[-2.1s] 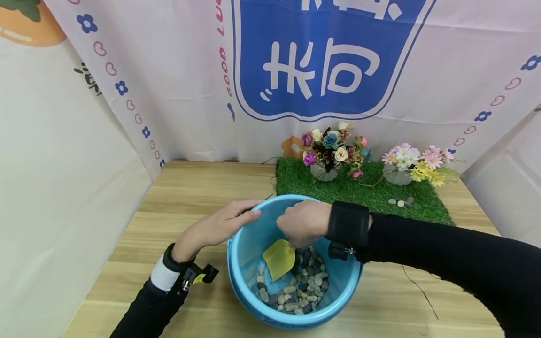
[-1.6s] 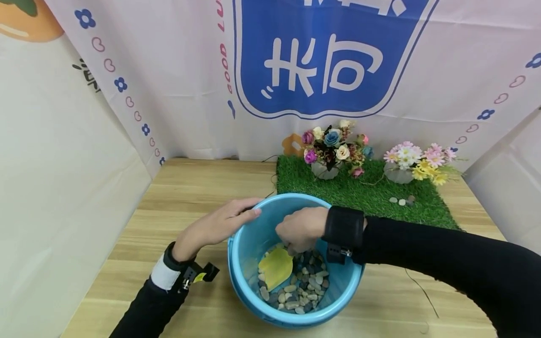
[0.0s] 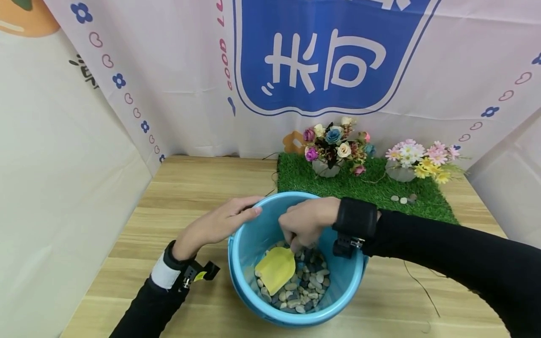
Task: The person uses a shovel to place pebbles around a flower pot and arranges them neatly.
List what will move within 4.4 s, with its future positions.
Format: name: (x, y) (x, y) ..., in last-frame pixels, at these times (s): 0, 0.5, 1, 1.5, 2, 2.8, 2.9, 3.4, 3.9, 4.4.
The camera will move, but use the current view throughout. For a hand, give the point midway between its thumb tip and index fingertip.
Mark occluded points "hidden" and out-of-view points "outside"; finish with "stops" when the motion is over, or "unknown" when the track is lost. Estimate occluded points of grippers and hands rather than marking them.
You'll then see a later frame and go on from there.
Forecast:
yellow toy shovel: (277, 268) (278, 269) (277, 269) (278, 268) (278, 273) (280, 273) (280, 274) (282, 268) (304, 241) (351, 202)
small cream pebble: hidden hidden hidden hidden hidden (256, 283) (256, 283) (256, 276) (276, 241) (324, 196)
right hand: (291, 249) (290, 252) (289, 252) (291, 250) (290, 253) (296, 249) (297, 248) (306, 242) (330, 223) (375, 195)

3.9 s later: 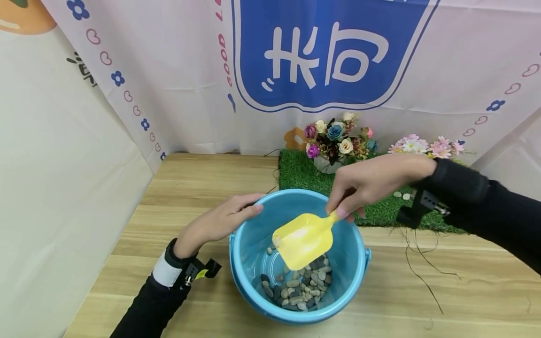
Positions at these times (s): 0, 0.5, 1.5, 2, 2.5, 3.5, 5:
yellow toy shovel: (305, 239) (353, 200) (406, 193) (409, 197) (410, 200) (374, 171) (286, 240)
small cream pebble: (276, 240) (325, 195) (387, 184) (391, 188) (386, 189) stops
right hand: (331, 222) (378, 193) (429, 201) (427, 204) (428, 205) (402, 182) (303, 225)

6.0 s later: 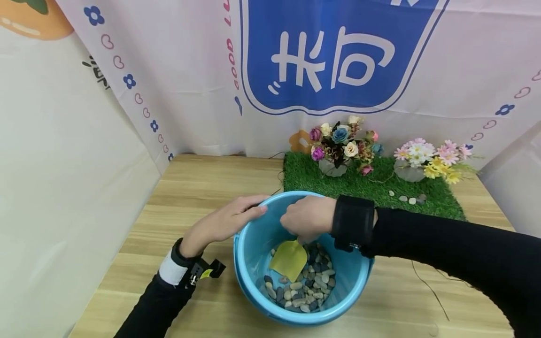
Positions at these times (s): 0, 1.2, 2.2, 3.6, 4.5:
yellow toy shovel: (290, 258) (286, 273) (288, 273) (293, 277) (301, 266)
round beige pebble: hidden (277, 289) (280, 293) (289, 301) (293, 288)
right hand: (291, 239) (296, 251) (298, 247) (304, 244) (323, 233)

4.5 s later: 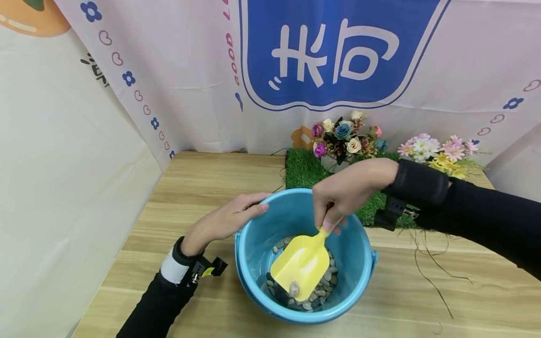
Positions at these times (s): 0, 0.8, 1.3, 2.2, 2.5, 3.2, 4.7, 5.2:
yellow toy shovel: (302, 266) (340, 222) (370, 196) (408, 188) (408, 189) (409, 192) (415, 182) (387, 170)
round beige pebble: (294, 288) (326, 239) (353, 206) (389, 188) stops
right hand: (324, 233) (369, 206) (404, 190) (432, 195) (430, 197) (427, 199) (438, 189) (418, 180)

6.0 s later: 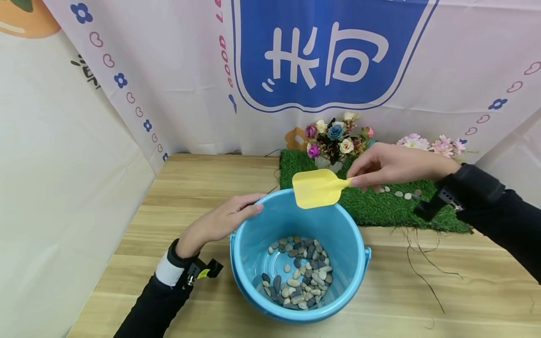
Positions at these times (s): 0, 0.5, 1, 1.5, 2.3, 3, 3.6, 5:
yellow toy shovel: (320, 188) (301, 206) (289, 221) (283, 240) (283, 253) (281, 263) (282, 269) (285, 275)
oblong dark grey pebble: (276, 283) (276, 283) (276, 283) (276, 283) (276, 283) (276, 283) (276, 283) (274, 293)
right hand: (345, 185) (325, 199) (312, 209) (296, 223) (280, 232) (285, 245) (292, 252) (298, 249)

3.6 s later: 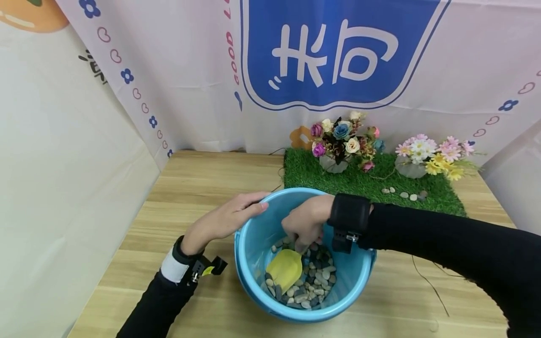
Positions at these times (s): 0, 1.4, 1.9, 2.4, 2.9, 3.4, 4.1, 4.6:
yellow toy shovel: (286, 268) (289, 274) (291, 272) (292, 272) (292, 268) (304, 245) (361, 177) (380, 179)
oblong dark grey pebble: (278, 292) (280, 293) (282, 290) (282, 288) (280, 283) (291, 256) (341, 180) (364, 176)
right hand: (296, 251) (303, 248) (303, 242) (308, 240) (311, 237) (331, 221) (387, 175) (406, 187)

